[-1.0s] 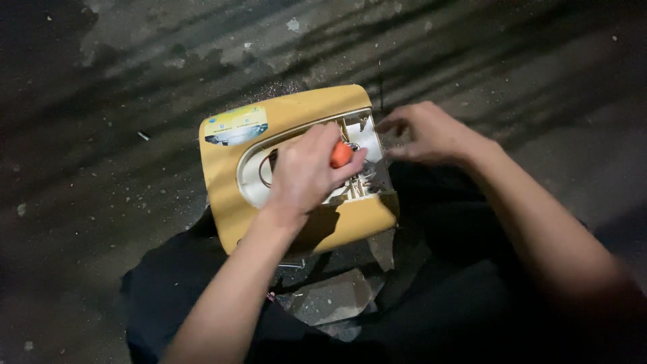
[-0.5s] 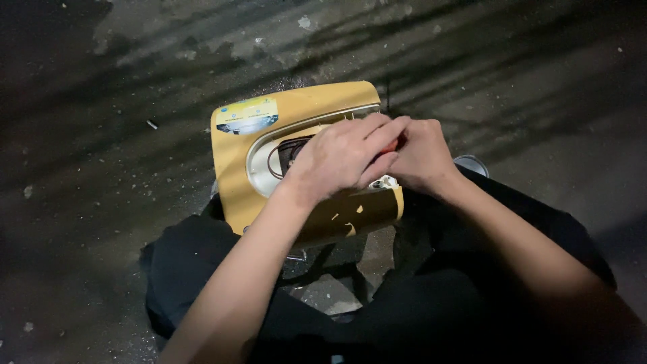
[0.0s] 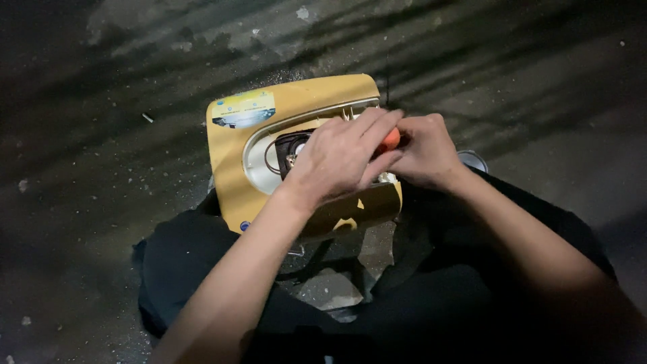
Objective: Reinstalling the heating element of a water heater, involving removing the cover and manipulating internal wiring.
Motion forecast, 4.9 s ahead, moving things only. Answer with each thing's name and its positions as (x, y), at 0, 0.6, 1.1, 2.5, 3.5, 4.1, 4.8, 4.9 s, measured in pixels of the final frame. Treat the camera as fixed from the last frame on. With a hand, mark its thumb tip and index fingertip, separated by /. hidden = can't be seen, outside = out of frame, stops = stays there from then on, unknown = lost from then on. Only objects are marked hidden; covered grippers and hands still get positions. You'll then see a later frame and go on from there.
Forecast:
left hand: (402, 155)/(401, 120) (387, 152)/(395, 120) (395, 157)/(395, 125) (394, 156)/(395, 125) (393, 157)/(394, 122) (396, 156)/(397, 124) (399, 161)/(386, 129) (399, 163)/(380, 126)
right hand: (375, 154)/(388, 148) (367, 167)/(363, 144) (369, 166)/(362, 124) (369, 164)/(363, 106) (372, 163)/(369, 89) (375, 167)/(371, 84) (365, 169)/(366, 93) (365, 168)/(369, 94)

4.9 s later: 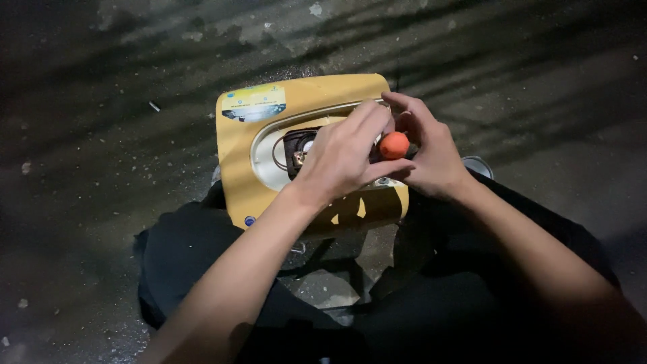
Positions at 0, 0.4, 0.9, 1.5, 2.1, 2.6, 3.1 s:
screwdriver with orange and black handle: (392, 147) (391, 143) (396, 147) (401, 146) (395, 144) (388, 149) (374, 134)
left hand: (412, 165)/(396, 127) (414, 163)/(408, 126) (410, 162)/(404, 130) (403, 165)/(406, 128) (406, 164)/(405, 128) (408, 168)/(398, 126) (402, 146)/(375, 123)
right hand: (376, 169)/(386, 94) (373, 167)/(381, 103) (374, 169)/(385, 94) (384, 166)/(385, 88) (382, 167)/(385, 88) (376, 169)/(379, 91) (391, 166)/(395, 164)

